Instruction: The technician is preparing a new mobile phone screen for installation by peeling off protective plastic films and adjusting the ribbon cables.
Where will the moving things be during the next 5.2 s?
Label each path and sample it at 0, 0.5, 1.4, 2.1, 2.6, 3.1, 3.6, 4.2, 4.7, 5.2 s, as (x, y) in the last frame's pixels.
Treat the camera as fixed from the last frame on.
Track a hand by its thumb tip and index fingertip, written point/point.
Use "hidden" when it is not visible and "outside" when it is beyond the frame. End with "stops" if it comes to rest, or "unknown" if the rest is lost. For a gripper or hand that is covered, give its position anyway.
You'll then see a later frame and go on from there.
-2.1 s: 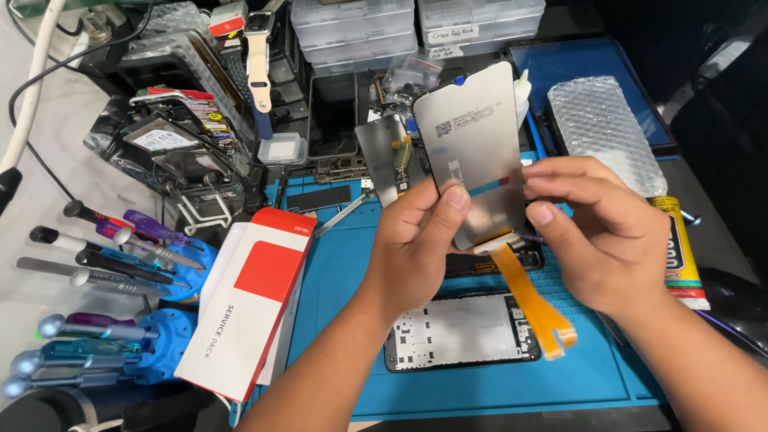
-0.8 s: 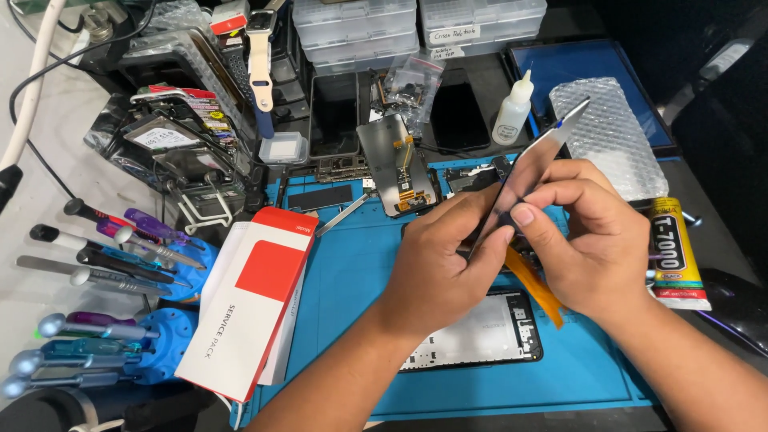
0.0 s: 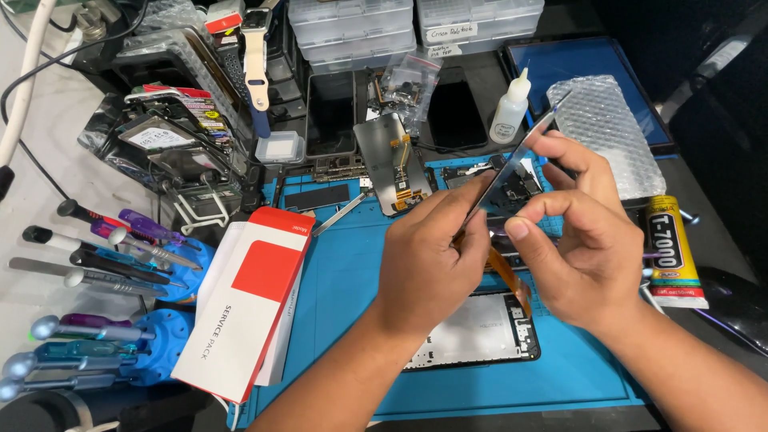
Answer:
new phone screen with orange ribbon cable: (510, 170) (463, 147) (481, 160) (533, 196) (548, 218) (540, 224) (540, 236) (539, 234) (538, 234) (545, 247)
blue and red sticker strip: (499, 218) (610, 163) (598, 171) hidden hidden hidden (614, 167) stops
small dark blue protective tab: (511, 93) (469, 68) (484, 74) (559, 116) (610, 167) (606, 181) hidden hidden hidden hidden
left hand: (475, 212)/(491, 173) (462, 204)/(465, 207) (482, 217)/(487, 212) (510, 249)/(507, 254) (506, 270)/(492, 278) (495, 268)/(494, 276) (484, 279)/(480, 286) (485, 274)/(480, 283) (485, 276)/(482, 285) (490, 285)/(482, 293)
right hand: (514, 222)/(517, 227) (630, 164)/(636, 168) (613, 161)/(638, 159) (615, 180)/(633, 123) (600, 166)/(623, 161) (596, 190)/(619, 151) (604, 205)/(613, 191) (610, 190)/(616, 190) (615, 189)/(616, 191) (636, 202)/(623, 199)

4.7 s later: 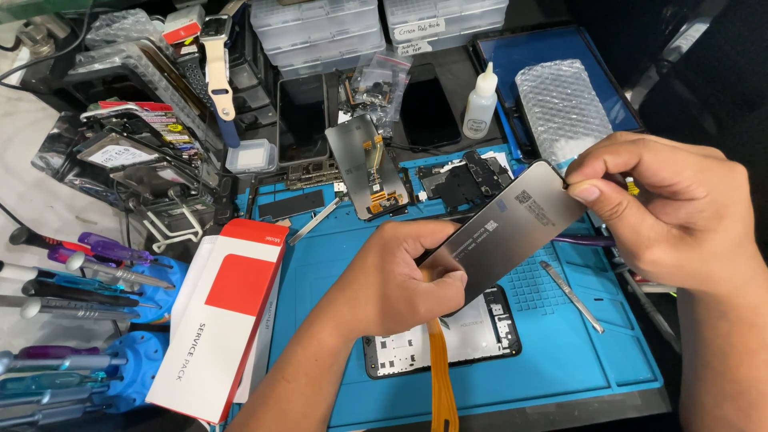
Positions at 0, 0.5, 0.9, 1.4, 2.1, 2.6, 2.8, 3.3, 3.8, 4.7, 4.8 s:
new phone screen with orange ribbon cable: (504, 233) (511, 246) (512, 248) (502, 244) (500, 222) (500, 216) (500, 217) (510, 230) (488, 205) stops
small dark blue protective tab: hidden hidden hidden hidden (570, 171) hidden hidden hidden (580, 157) hidden hidden
left hand: (454, 279)/(451, 289) (458, 288)/(450, 297) (458, 288)/(455, 296) (453, 283)/(459, 291) (457, 272)/(444, 282) (462, 265)/(452, 276) (464, 265)/(463, 272) (471, 275)/(470, 283) (453, 259)/(445, 273) (449, 257)/(452, 263) (449, 258)/(452, 264)
right hand: (576, 183)/(578, 185) (598, 195)/(586, 192) (598, 198)/(588, 197) (584, 183)/(575, 190) (581, 174)/(583, 167) (565, 167)/(580, 160) (571, 169)/(588, 171) (586, 174)/(601, 179) (602, 150)/(603, 162) (583, 164)/(578, 153) (581, 164)/(577, 152)

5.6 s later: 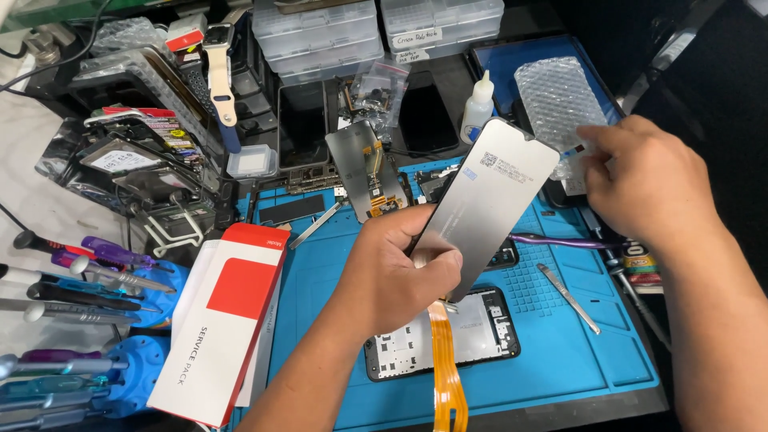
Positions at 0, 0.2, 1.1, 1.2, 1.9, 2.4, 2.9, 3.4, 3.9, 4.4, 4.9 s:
new phone screen with orange ribbon cable: (485, 206) (495, 215) (545, 276) (545, 276) (484, 213) (469, 198) (459, 177) (400, 165) (404, 193) (474, 209) (506, 286)
left hand: (449, 259)/(447, 265) (459, 265)/(446, 274) (500, 336)/(510, 309) (501, 335)/(508, 310) (480, 264)/(483, 243) (465, 241)/(468, 237) (462, 238)/(459, 241) (427, 214)/(424, 211) (427, 202)/(430, 188) (467, 247)/(488, 205) (445, 223)/(463, 179)
right hand: (597, 163)/(583, 129) (599, 147)/(568, 141) (588, 259)/(577, 269) (589, 260)/(577, 269) (532, 228)/(515, 236) (516, 250)/(498, 236) (501, 288)/(493, 255) (508, 252)/(483, 247) (464, 275)/(462, 254) (563, 173)/(544, 179) (549, 215)/(531, 221)

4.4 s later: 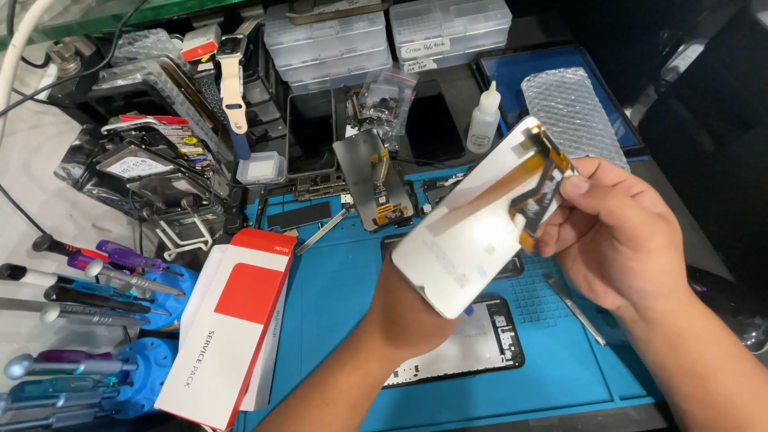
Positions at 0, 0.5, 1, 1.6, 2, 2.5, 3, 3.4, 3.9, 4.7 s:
new phone screen with orange ribbon cable: (478, 218) (508, 295) (497, 307) (488, 324) (482, 324) (476, 322) (475, 315) stops
thin blue adhesive liner strip: hidden hidden hidden (487, 233) (487, 231) (478, 230) (472, 228) (473, 232) (476, 237) (474, 242)
left hand: (469, 256)/(491, 216) (447, 233)/(467, 189) (482, 278)/(501, 224) (479, 245)/(491, 250) (480, 245)/(497, 250) (478, 240)/(477, 269) (475, 237)/(465, 276) (478, 242)/(471, 275) (486, 249)/(503, 242) (488, 250)/(502, 237)
right hand: (567, 184)/(548, 189) (552, 226)/(534, 232) (531, 253)/(515, 250) (520, 238)/(512, 250) (516, 238)/(510, 257) (513, 251)/(508, 235) (501, 248)/(508, 232) (502, 249)/(508, 236) (505, 257)/(522, 230) (504, 256)/(512, 246)

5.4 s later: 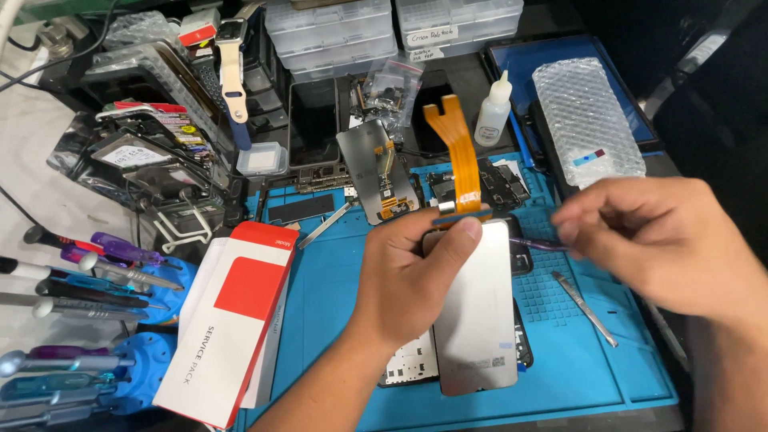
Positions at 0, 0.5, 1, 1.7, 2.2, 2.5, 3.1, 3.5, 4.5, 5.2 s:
new phone screen with orange ribbon cable: (473, 307) (468, 313) (463, 314) (468, 328) (468, 330) (467, 335) (466, 337) (468, 339) (473, 342) (474, 345)
metal tweezers: (584, 308) (578, 277) (569, 231) (579, 266) (575, 274) (574, 277) (579, 273) (582, 276) (595, 279) (601, 275)
thin blue adhesive liner strip: (462, 217) (456, 214) (454, 212) (465, 223) (467, 227) (468, 231) (468, 233) (469, 234) (472, 239) (475, 242)
left hand: (475, 227)/(474, 240) (467, 222)/(480, 228) (465, 224)/(481, 225) (479, 237)/(458, 271) (479, 241)/(460, 277) (481, 244)/(449, 280) (484, 246)/(450, 279) (482, 248)/(492, 252) (486, 254)/(495, 256) (488, 256)/(497, 259)
right hand: (560, 240)/(551, 238) (563, 290)/(583, 294) (550, 224)/(524, 178) (530, 251)/(519, 244) (526, 250)/(518, 247) (526, 253)/(516, 251) (529, 254)/(518, 250) (527, 255)/(521, 253) (543, 259)/(531, 257) (544, 267)/(534, 258)

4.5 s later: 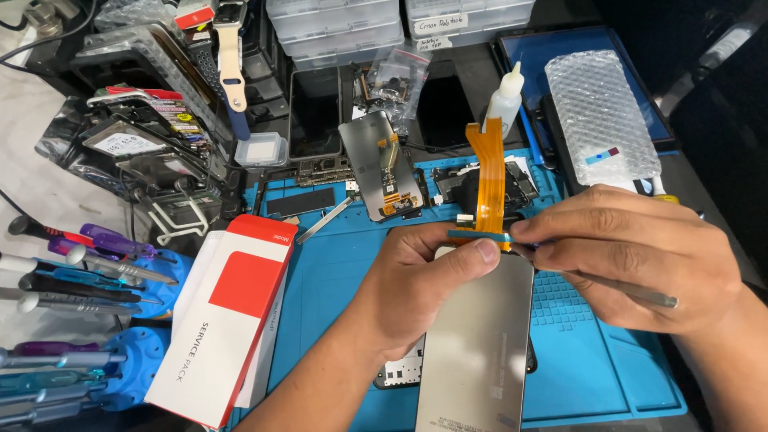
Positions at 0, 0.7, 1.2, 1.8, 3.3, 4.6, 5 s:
new phone screen with orange ribbon cable: (476, 342) (477, 345) (475, 342) (476, 344) (456, 324) (455, 298) (456, 299)
metal tweezers: (613, 282) (620, 278) (610, 280) (616, 285) (607, 200) (588, 210) (590, 186)
left hand: (494, 251)/(502, 254) (495, 253)/(504, 257) (493, 252)/(504, 250) (495, 254)/(503, 257) (475, 239)/(484, 241) (460, 211)/(469, 203) (461, 212)/(471, 207)
right hand: (554, 258)/(542, 257) (556, 267)/(545, 258) (551, 260)/(539, 257) (563, 257)/(547, 259) (577, 234)/(573, 234) (609, 227)/(613, 238) (612, 209)/(615, 219)

